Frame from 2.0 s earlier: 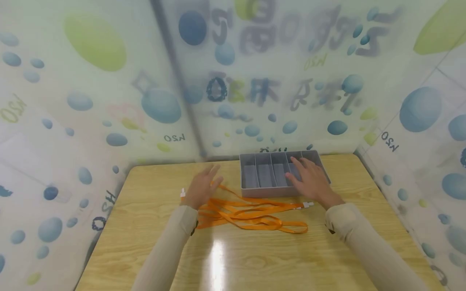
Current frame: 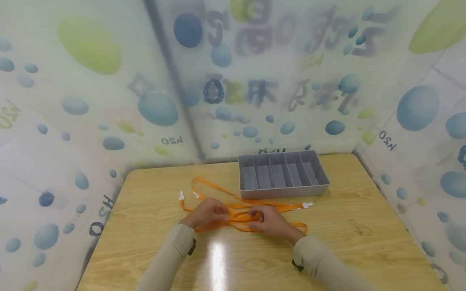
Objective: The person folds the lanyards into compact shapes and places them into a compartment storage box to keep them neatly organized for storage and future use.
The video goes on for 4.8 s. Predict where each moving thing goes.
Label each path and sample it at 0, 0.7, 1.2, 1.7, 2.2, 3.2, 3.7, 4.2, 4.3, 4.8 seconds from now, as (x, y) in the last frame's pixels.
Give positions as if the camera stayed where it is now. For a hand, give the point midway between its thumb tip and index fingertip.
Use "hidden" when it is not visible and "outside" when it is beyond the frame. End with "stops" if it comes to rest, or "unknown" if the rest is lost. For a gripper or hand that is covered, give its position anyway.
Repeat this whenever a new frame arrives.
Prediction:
orange lanyard with white clip: (238, 218) (236, 218) (234, 219) (235, 219) (235, 219) (237, 206) (237, 198) stops
left hand: (225, 217) (224, 219) (223, 219) (224, 220) (223, 220) (228, 203) (232, 193) (233, 190) (233, 189) (230, 185)
right hand: (243, 220) (238, 224) (235, 225) (237, 224) (237, 224) (240, 210) (234, 203) stops

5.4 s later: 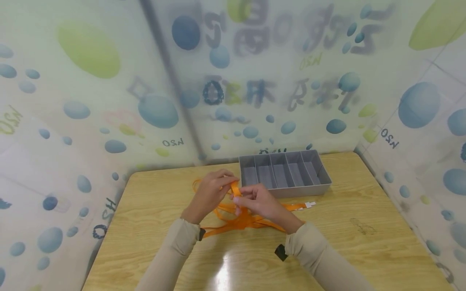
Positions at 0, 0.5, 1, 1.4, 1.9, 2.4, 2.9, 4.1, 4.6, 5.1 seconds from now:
orange lanyard with white clip: (236, 192) (238, 190) (239, 193) (239, 193) (230, 194) (233, 199) (234, 199) (244, 193) stops
left hand: (233, 183) (234, 180) (236, 182) (237, 185) (238, 185) (237, 183) (237, 182) (248, 200) (249, 206) (250, 206)
right hand: (228, 199) (231, 195) (230, 189) (230, 189) (224, 196) (227, 197) (228, 188) (235, 175) stops

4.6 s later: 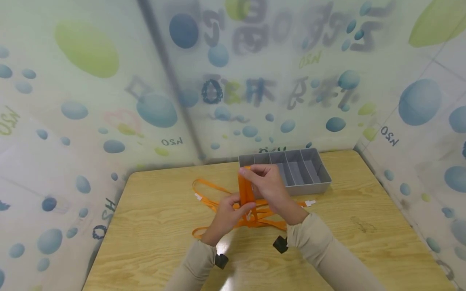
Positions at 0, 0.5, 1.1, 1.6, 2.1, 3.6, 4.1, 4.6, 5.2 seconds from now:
orange lanyard with white clip: (246, 191) (246, 191) (244, 193) (236, 187) (237, 184) (236, 181) (235, 182) (236, 188) (237, 189)
left hand: (249, 205) (250, 205) (240, 203) (228, 184) (223, 172) (231, 168) (232, 171) (238, 176) (237, 179)
right hand: (236, 173) (237, 173) (238, 182) (245, 190) (248, 194) (237, 197) (234, 187) (229, 198) (231, 205)

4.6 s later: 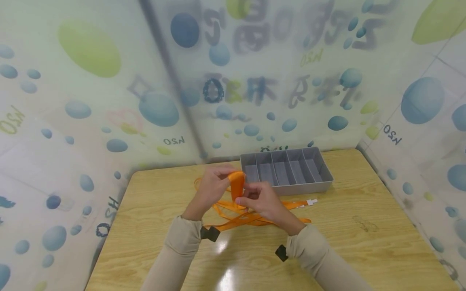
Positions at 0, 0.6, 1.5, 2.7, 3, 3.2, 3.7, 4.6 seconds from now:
orange lanyard with white clip: (237, 187) (238, 188) (241, 195) (249, 195) (248, 198) (247, 202) (248, 201) (253, 194)
left hand: (239, 175) (237, 177) (236, 180) (242, 188) (240, 190) (242, 192) (243, 192) (248, 186)
right hand: (230, 197) (232, 203) (235, 205) (243, 199) (243, 204) (242, 211) (239, 206) (245, 196)

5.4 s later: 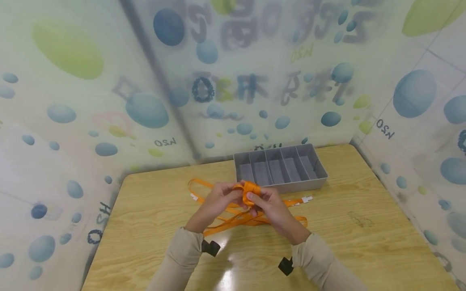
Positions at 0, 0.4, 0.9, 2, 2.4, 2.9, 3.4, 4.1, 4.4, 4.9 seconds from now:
orange lanyard with white clip: (249, 192) (247, 190) (243, 191) (244, 185) (243, 183) (240, 177) (241, 175) (245, 176) stops
left hand: (244, 191) (245, 191) (243, 194) (240, 187) (239, 185) (233, 182) (234, 179) (240, 177) (242, 173) (235, 173)
right hand: (239, 191) (239, 187) (238, 194) (244, 188) (254, 183) (273, 177) stops

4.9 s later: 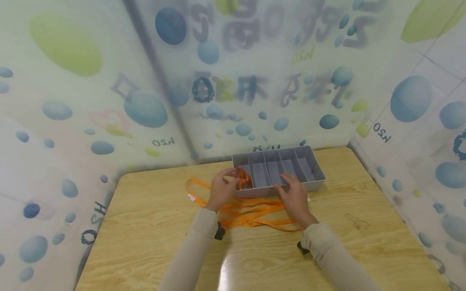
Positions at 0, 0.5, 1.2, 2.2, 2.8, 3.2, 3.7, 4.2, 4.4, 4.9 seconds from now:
left hand: (234, 174) (216, 183) (227, 198) (232, 205) (232, 208) (236, 209) (240, 208) (242, 206) (243, 206) (237, 202)
right hand: (273, 180) (263, 195) (261, 201) (260, 202) (256, 204) (244, 206) (242, 208) (244, 212) (246, 212) (248, 208)

